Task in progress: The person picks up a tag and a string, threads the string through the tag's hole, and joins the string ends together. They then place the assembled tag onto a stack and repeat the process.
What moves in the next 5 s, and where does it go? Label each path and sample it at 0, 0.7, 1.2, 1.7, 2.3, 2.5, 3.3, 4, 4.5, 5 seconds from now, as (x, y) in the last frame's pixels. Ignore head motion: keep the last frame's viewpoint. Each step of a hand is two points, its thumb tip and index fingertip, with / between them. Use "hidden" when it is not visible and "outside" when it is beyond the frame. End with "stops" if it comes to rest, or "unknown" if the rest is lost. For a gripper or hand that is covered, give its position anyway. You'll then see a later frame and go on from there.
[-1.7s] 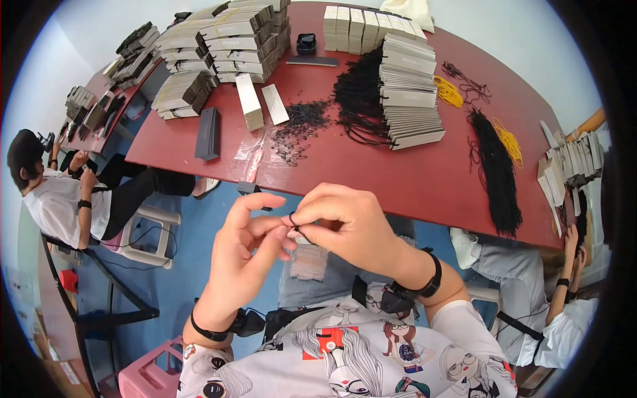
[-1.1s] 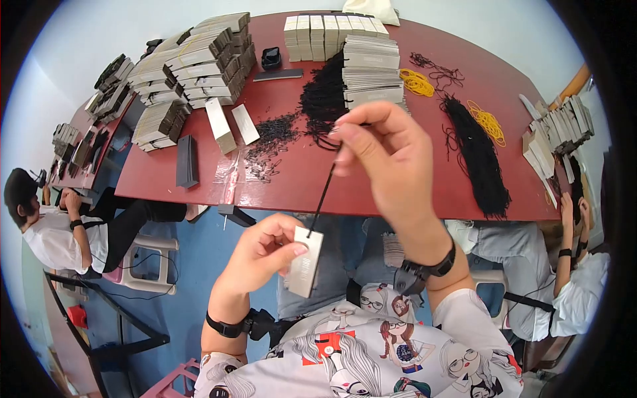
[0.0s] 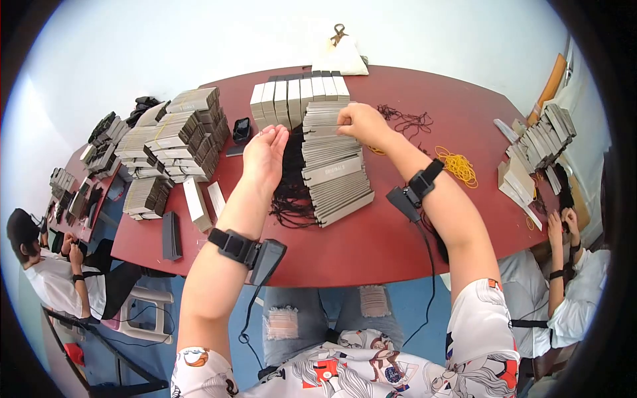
white paper tag with hole: hidden (264, 303) (264, 303) (264, 303) (255, 316) (256, 316) (239, 322) (194, 331) (194, 231) (191, 193)
left hand: (272, 130)/(273, 126) (134, 326)/(125, 314) (251, 320)/(251, 319) (271, 311)/(269, 303) (258, 323)/(256, 322) (257, 322)/(254, 322) (246, 319)/(243, 321) (177, 334)/(210, 340) (192, 235)/(182, 230) (197, 197)/(184, 196)
right hand: (340, 132)/(342, 127) (287, 132)/(291, 122) (188, 290)/(168, 285) (225, 261)/(236, 255) (243, 259)/(254, 249) (245, 258)/(255, 247) (202, 281)/(207, 262) (207, 323)/(201, 314) (234, 279)/(235, 276) (313, 308)/(311, 304)

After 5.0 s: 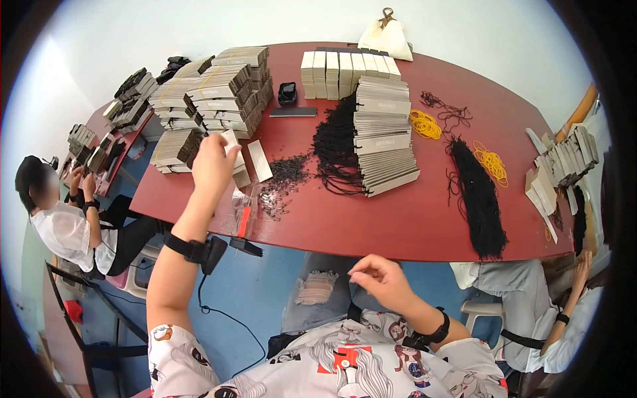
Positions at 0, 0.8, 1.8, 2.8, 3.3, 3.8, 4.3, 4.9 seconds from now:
white paper tag: (260, 160) (240, 145) hidden hidden hidden hidden hidden hidden
black string: hidden hidden hidden hidden (504, 116) (401, 209) (385, 226) (365, 234)
left hand: (240, 150)/(225, 148) (233, 133)/(223, 138) (265, 210)/(265, 207) (241, 266)/(245, 263) (262, 269)/(266, 265) (278, 272)/(282, 268) (284, 272)/(291, 269) (282, 273)/(289, 270)
right hand: (353, 277)/(351, 273) (367, 281)/(363, 278) (432, 245)/(433, 245) (496, 177)/(498, 176) (510, 115)/(511, 108) (425, 181)/(426, 174) (389, 229)/(391, 221) (378, 228)/(380, 224)

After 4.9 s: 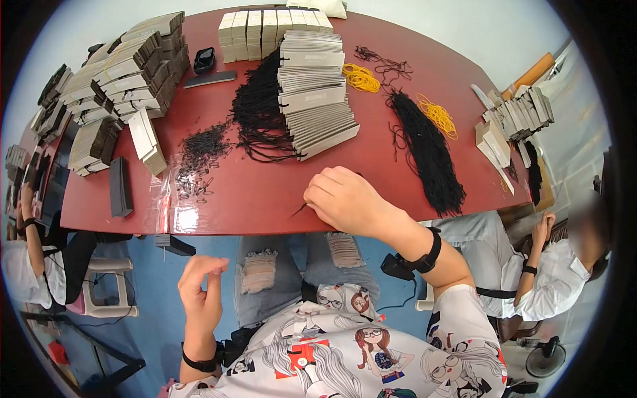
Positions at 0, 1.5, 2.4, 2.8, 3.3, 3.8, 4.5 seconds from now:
black string: (304, 206) (291, 200) (280, 234) (264, 243) (254, 247) (245, 250) (249, 258)
small black safety pin: hidden hidden hidden hidden (248, 245) (246, 253) (252, 265)
left hand: (217, 268)/(224, 263) (240, 217)/(250, 204) (269, 235)/(266, 230) (254, 251)/(250, 237) (243, 254)/(231, 245) (241, 258)/(232, 258) (236, 256)/(238, 248)
right hand: (319, 197)/(320, 192) (297, 196)/(299, 190) (287, 235)/(286, 233) (275, 249)/(275, 248) (263, 254)/(270, 254) (256, 256)/(257, 250) (257, 260)/(254, 254)

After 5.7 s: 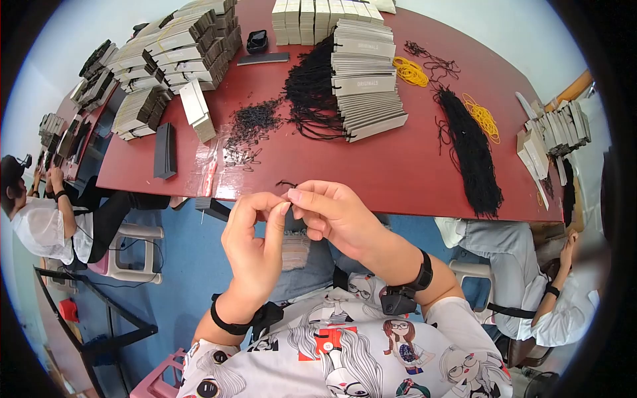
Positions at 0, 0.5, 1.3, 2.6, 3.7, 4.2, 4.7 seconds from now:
black string: (289, 185) (297, 208) (297, 199) (293, 206) (289, 211) (289, 215) (211, 242)
left hand: (283, 206)/(277, 204) (297, 220)/(292, 212) (300, 213)/(292, 207) (288, 206)/(286, 194) (282, 214)/(281, 210) (271, 220)/(270, 214) (193, 280)/(191, 271)
right hand: (299, 189)/(290, 204) (306, 216)/(308, 208) (305, 206)/(310, 201) (301, 207)/(305, 200) (307, 213)/(303, 206) (317, 205)/(315, 200) (248, 215)/(247, 213)

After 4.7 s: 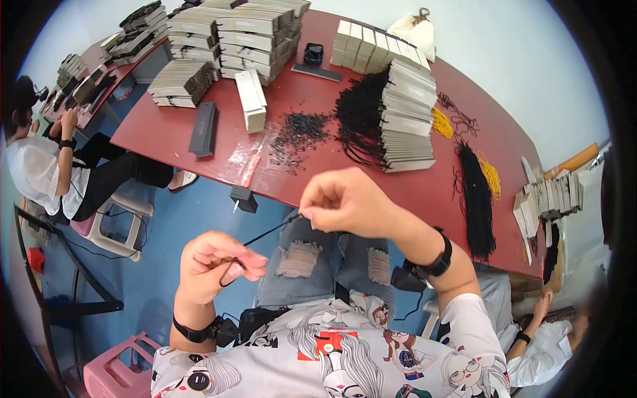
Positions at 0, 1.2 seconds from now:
black string: (267, 233) (214, 237)
left hand: (236, 267)/(239, 258) (216, 242)/(223, 239)
right hand: (309, 214)/(307, 212) (270, 234)/(272, 226)

